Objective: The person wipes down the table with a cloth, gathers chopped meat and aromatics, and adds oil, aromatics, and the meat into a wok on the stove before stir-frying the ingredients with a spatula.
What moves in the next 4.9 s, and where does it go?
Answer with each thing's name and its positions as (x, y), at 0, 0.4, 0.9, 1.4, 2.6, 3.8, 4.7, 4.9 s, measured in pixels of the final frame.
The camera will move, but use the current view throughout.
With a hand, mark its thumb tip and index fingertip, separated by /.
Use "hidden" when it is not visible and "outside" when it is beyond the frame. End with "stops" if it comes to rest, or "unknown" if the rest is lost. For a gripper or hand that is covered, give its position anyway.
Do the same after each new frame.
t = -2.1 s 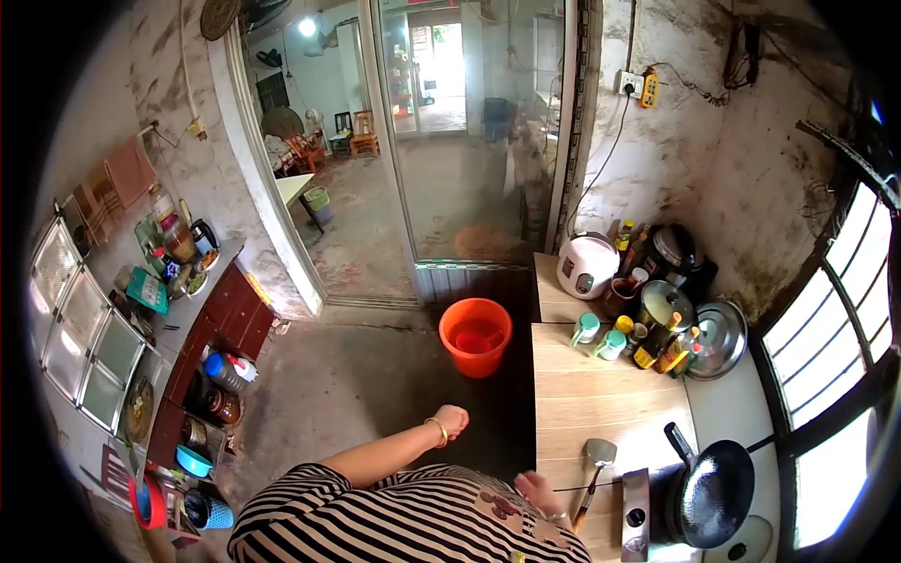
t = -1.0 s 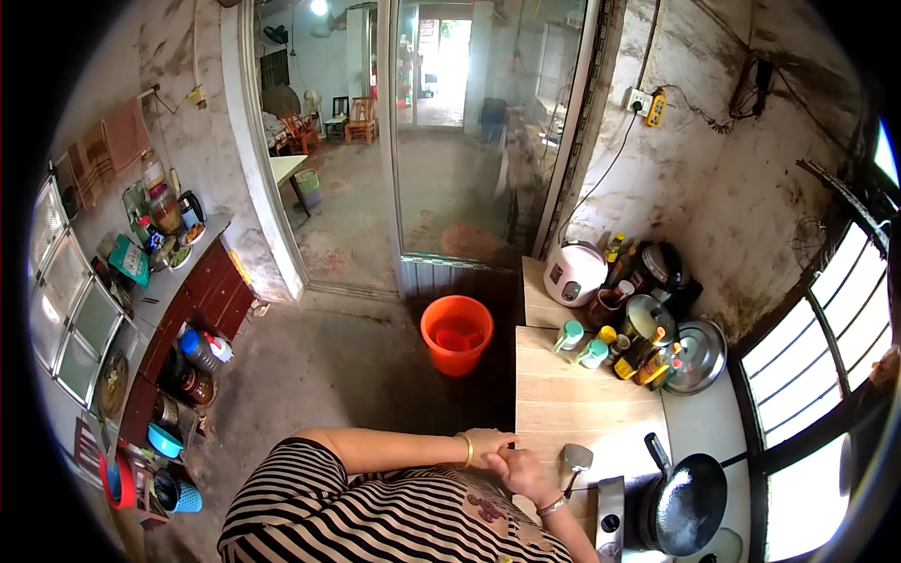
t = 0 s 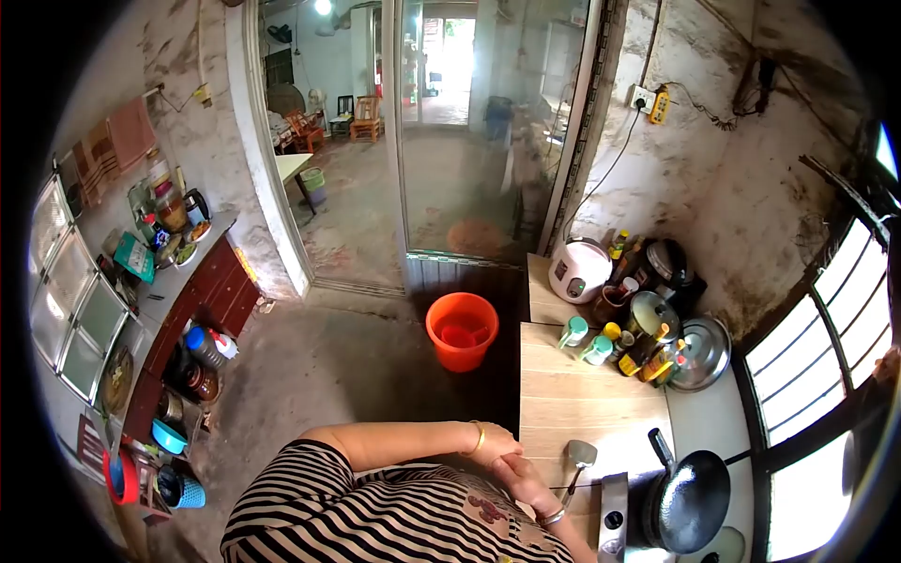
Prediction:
brown ceramic oil jug: (610, 304) (610, 304) (610, 304) (610, 304) (613, 297) (619, 353) (640, 466) (642, 470)
small long-handled oil ladle: hidden hidden hidden hidden hidden (631, 364) (642, 481) (642, 488)
left hand: (499, 469)/(513, 458) (536, 466)/(553, 461) (519, 488)/(540, 480) (582, 404)/(587, 405) (605, 307)/(601, 305) (599, 337)/(604, 339) (622, 442)/(628, 445) (625, 448)/(630, 449)
right hand: (498, 464)/(493, 463) (534, 448)/(515, 463) (520, 476)/(515, 476) (577, 448)/(563, 453) (563, 445)/(552, 447) (665, 512)/(667, 486) (663, 557)/(684, 557) (664, 552)/(681, 556)

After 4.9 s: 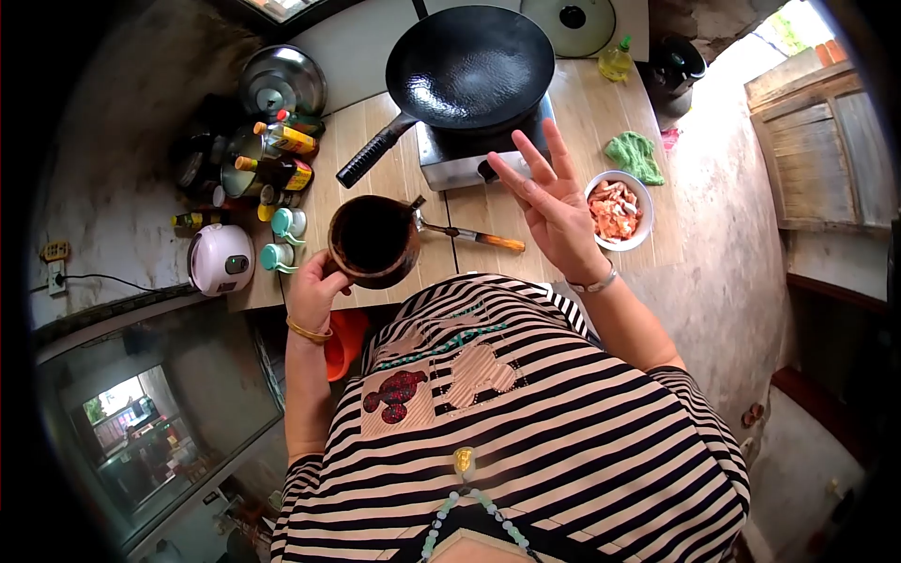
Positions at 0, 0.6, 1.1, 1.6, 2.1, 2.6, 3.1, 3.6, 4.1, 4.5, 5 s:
brown ceramic oil jug: (374, 241) (396, 221) (408, 194) (407, 168) (393, 136) (390, 118) (395, 120) (420, 125) (442, 121) (432, 126) (426, 116)
small long-handled oil ladle: (414, 207) (438, 193) (452, 163) (472, 123) (466, 76) (478, 15) outside (519, 38) (491, 89) (500, 80) (493, 44)
left hand: (347, 272)/(351, 256) (375, 245)/(379, 234) (383, 208)/(387, 214) (382, 182)/(388, 189) (378, 147)/(382, 160) (381, 135)/(384, 150) (382, 139)/(385, 154) (401, 131)/(402, 149) (423, 126)/(420, 143) (415, 130)/(418, 146) (408, 121)/(411, 137)
right hand: (529, 183)/(548, 125) (451, 189)/(451, 180) (462, 150)/(464, 150) (496, 79)/(488, 98) (515, 10)/(506, 33) outside (531, 12)/(526, 5) (592, 11)/(577, 20) (507, 70)/(506, 74) (531, 35)/(523, 55) outside

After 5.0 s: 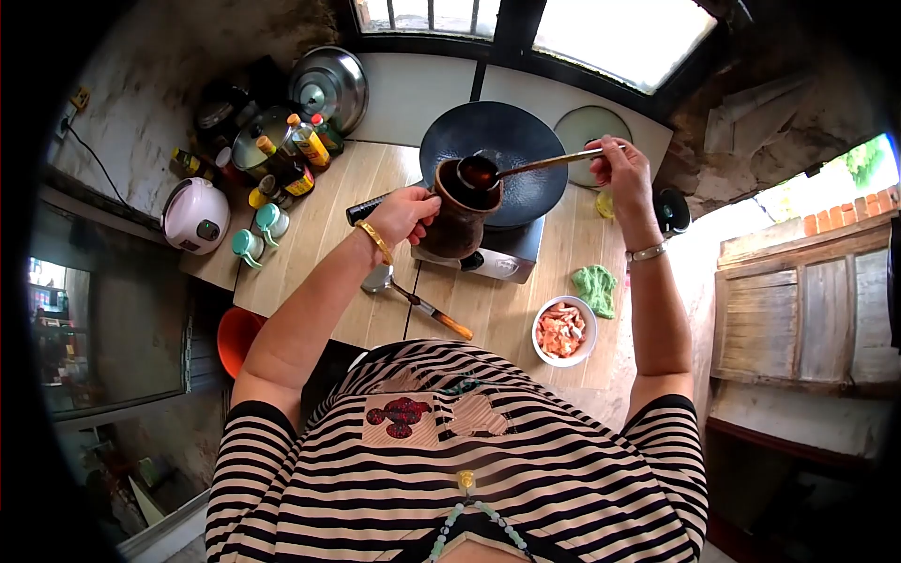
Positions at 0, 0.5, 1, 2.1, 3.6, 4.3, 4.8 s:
brown ceramic oil jug: (460, 207) (444, 215) (452, 221) (463, 229) (458, 252) (349, 276) (199, 219)
small long-handled oil ladle: (532, 166) (548, 162) (555, 181) (530, 202) (555, 191) (390, 272) (209, 183)
left hand: (438, 199)/(434, 213) (423, 208)/(417, 223) (429, 211)/(426, 226) (443, 220)/(439, 233) (440, 246)/(435, 258) (337, 281)/(337, 287) (195, 239)/(198, 245)
right hand: (609, 137)/(591, 147) (579, 163)/(578, 160) (600, 181)/(594, 182) (574, 176)/(560, 186) (608, 204)/(597, 203) (394, 289)/(395, 260) (327, 286)/(331, 279)

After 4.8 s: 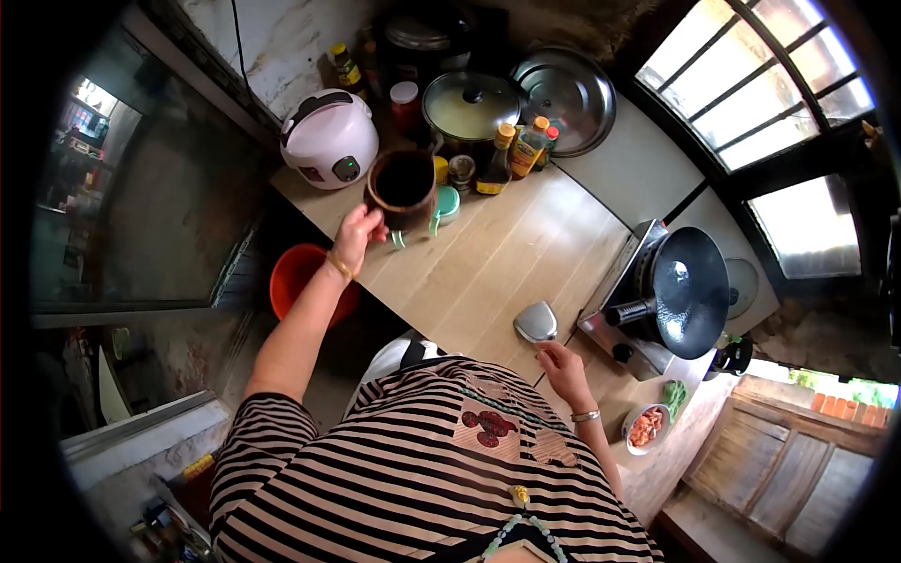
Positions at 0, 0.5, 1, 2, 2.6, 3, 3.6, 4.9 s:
brown ceramic oil jug: (403, 190) (398, 143) (386, 137) stops
left hand: (379, 209)/(379, 219) (388, 155)/(387, 162) (395, 153)/(394, 157) (341, 220)/(340, 217) (363, 409)/(363, 406) (360, 474)/(361, 473) (357, 552)/(358, 551) outside
right hand: (541, 355)/(543, 346) (535, 387)/(536, 382) (522, 406)/(525, 400) (527, 437)/(528, 436) (537, 431)/(535, 430) (511, 419)/(516, 419) (414, 462)/(420, 463) (258, 519)/(260, 518)

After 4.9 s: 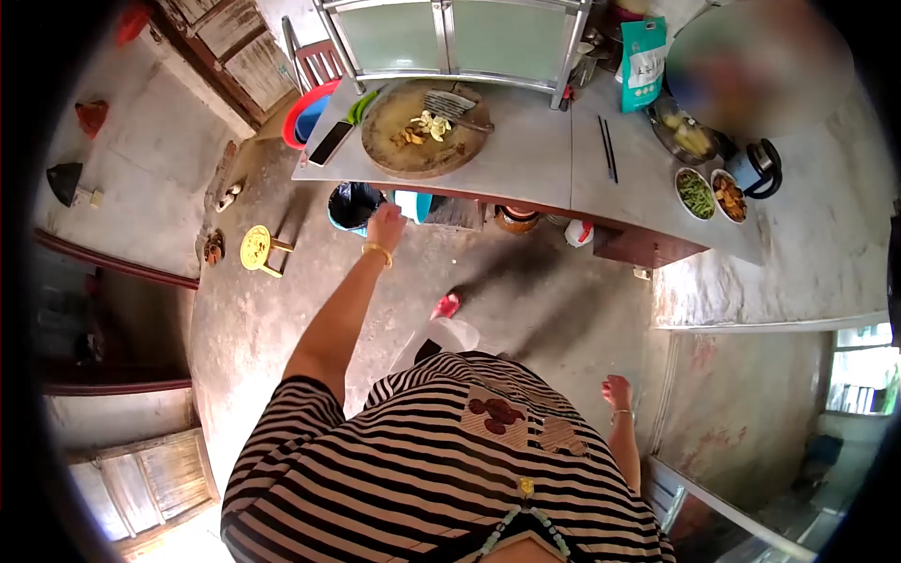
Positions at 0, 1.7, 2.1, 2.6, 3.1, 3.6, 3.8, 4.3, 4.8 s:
handful of ginger slices: (408, 137) (379, 119) (447, 215) (448, 279) (413, 532) outside outside outside outside
left hand: (403, 217)/(398, 210) (381, 100)/(380, 107) (471, 204)/(460, 207) (477, 276)/(463, 283) (435, 551)/(420, 547) outside outside outside outside
right hand: (607, 378)/(605, 379) (526, 376)/(524, 380) (491, 367)/(490, 369) (424, 464)/(423, 461) (300, 480)/(301, 479) (306, 498)/(304, 491) (320, 528)/(318, 522) (304, 539)/(302, 534) outside

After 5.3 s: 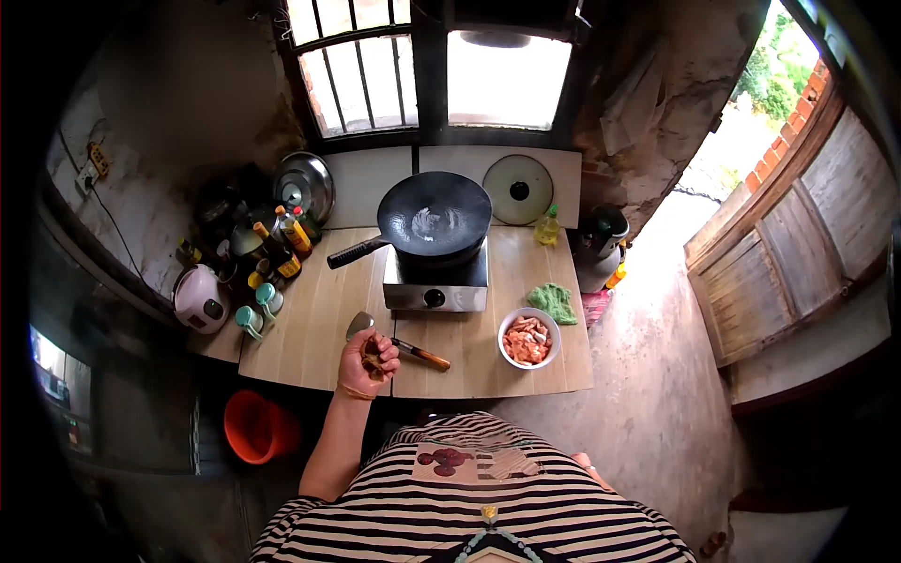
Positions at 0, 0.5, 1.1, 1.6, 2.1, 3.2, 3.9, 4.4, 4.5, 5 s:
handful of ginger slices: (373, 359) (334, 335) (366, 320) (389, 322) (399, 322) (418, 228) (441, 222) stops
white bowl of chopped meat: (528, 339) (528, 339) (528, 339) (528, 339) (528, 339) (528, 339) (528, 339) (529, 344) (529, 343) (511, 350)
left hand: (370, 328)/(374, 344) (332, 305)/(333, 317) (366, 288)/(367, 299) (390, 287)/(392, 301) (402, 292)/(406, 303) (412, 210)/(421, 218) (406, 169)/(413, 173) (453, 361)/(454, 362) (455, 369)/(457, 369) (466, 375)/(466, 374)
right hand: (566, 457)/(561, 461) (518, 410)/(517, 413) (550, 425)/(547, 426) (558, 410)/(554, 412) (558, 408)/(556, 411) (560, 435)/(558, 437) (564, 443)/(561, 445) (547, 365)/(545, 363) (548, 367)/(545, 359) (534, 360)/(528, 351)

